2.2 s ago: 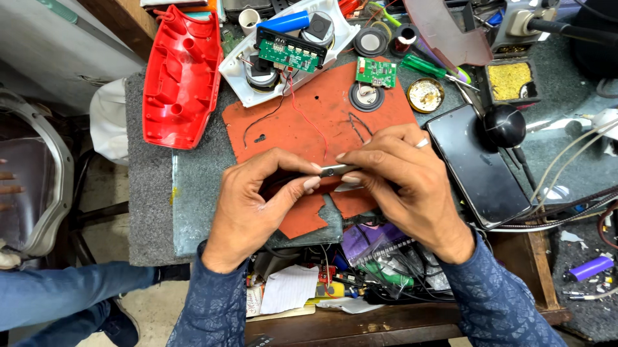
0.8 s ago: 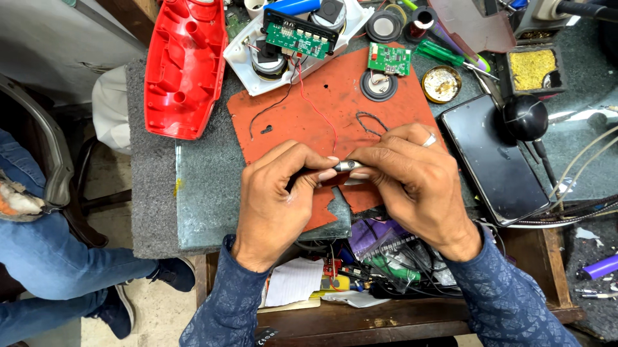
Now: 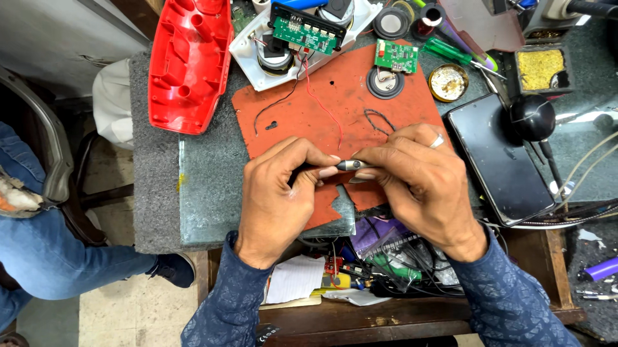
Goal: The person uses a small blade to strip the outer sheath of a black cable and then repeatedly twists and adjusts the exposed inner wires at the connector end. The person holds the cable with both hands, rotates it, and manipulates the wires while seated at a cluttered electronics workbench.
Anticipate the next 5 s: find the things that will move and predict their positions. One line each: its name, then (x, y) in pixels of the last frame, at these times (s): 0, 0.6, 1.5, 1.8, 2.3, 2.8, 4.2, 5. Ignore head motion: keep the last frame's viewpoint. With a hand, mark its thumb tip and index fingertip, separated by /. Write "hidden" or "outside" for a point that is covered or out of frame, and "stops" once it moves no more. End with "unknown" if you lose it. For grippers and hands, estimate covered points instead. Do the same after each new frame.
black earphone cable with silver control module: (350, 165) (349, 163) (346, 155) (351, 157) (348, 160) (346, 172) (346, 168) (337, 174)
small metal blade: (358, 180) (358, 180) (358, 180) (358, 180) (358, 180) (358, 180) (358, 180) (364, 198)
left hand: (311, 166)/(324, 165) (320, 164)/(320, 164) (330, 162)/(325, 150) (334, 174)/(339, 143) (329, 174)/(333, 149) (332, 179)/(321, 172) (325, 180)/(324, 169) (318, 188)/(320, 173)
right hand: (374, 173)/(365, 156) (369, 170)/(364, 152) (378, 157)/(379, 153) (377, 157)/(380, 158) (376, 162)/(376, 162) (371, 173)/(374, 172) (382, 173)/(384, 160) (392, 200)/(373, 189)

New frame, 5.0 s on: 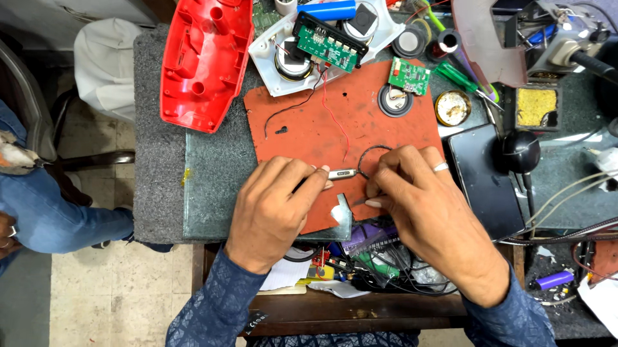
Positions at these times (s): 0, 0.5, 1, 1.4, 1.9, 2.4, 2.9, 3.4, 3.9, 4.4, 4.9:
small metal blade: (363, 201) (375, 190) (357, 185) (354, 187) (356, 186) (356, 183) (358, 184) (356, 183) (404, 150) (413, 160) (382, 172)
left hand: (319, 185)/(323, 172) (316, 198)/(324, 177) (320, 201)/(327, 181) (321, 200)/(327, 181) (323, 202)/(326, 182) (325, 201)/(326, 182) (327, 201)/(326, 181) (321, 201)/(325, 181) (320, 199)/(326, 183) (325, 193)/(329, 179) (323, 192)/(329, 177)
right hand: (387, 203)/(371, 192) (386, 196)/(387, 186) (369, 198)/(368, 189) (369, 201)/(362, 188) (376, 199)/(364, 189) (385, 197)/(370, 185) (379, 189)/(373, 184) (378, 188)/(369, 178) (421, 160)/(413, 149) (422, 169)/(421, 158) (390, 180)/(393, 169)

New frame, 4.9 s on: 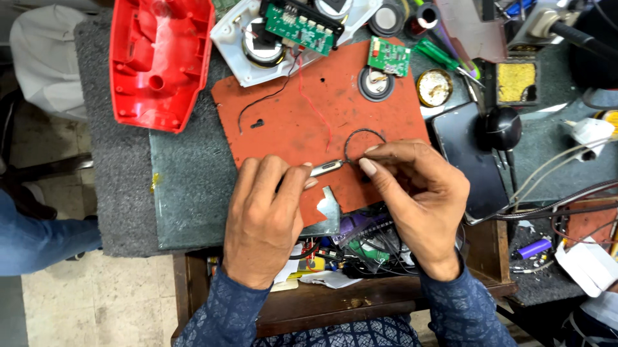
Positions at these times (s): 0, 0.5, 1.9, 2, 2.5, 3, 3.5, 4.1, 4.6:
black earphone cable with silver control module: (325, 168) (325, 170) (332, 180) (332, 180) (332, 180) (332, 180) (330, 180) (325, 175) (326, 176)
small metal blade: (361, 159) (350, 171) (341, 189) (341, 189) (341, 189) (339, 185) (343, 175) (342, 173) (347, 170)
left hand: (302, 185)/(307, 168) (305, 187)/(305, 168) (332, 203)/(318, 199) (332, 203)/(318, 199) (333, 203)/(319, 200) (333, 204)/(319, 199) (328, 203)/(315, 196) (314, 197)/(306, 179) (309, 200)/(306, 179)
right hand: (370, 167)/(372, 154) (357, 178)/(366, 176) (345, 193)/(352, 190) (345, 192)/(352, 190) (344, 191)/(350, 192) (350, 192)/(351, 191) (376, 184)/(365, 181) (363, 172)/(357, 173) (372, 165)/(369, 170)

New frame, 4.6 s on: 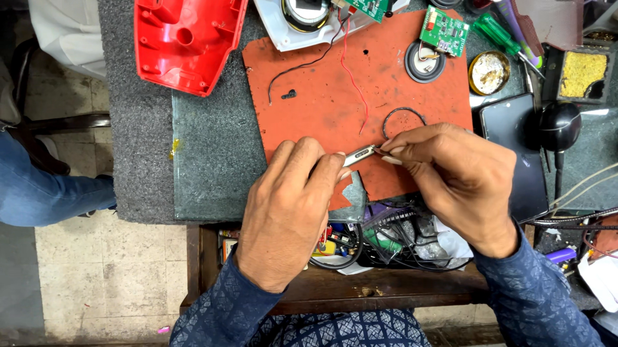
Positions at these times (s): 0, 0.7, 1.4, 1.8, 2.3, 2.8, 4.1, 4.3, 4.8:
right hand: (408, 150)/(405, 154) (399, 166)/(385, 164) (405, 155)/(393, 160) (399, 160)/(388, 164) (398, 166)/(391, 160) (408, 139)/(402, 146) (404, 149)/(393, 153) (402, 160)/(394, 163) (401, 164)/(395, 154)

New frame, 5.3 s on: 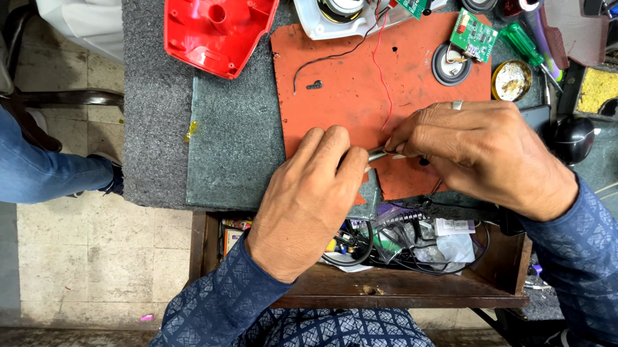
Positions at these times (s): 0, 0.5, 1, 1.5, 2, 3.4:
right hand: (431, 156)/(409, 150) (429, 152)/(418, 153) (422, 147)/(425, 158) (414, 154)/(411, 160) (421, 157)/(410, 161) (406, 158)/(407, 153)

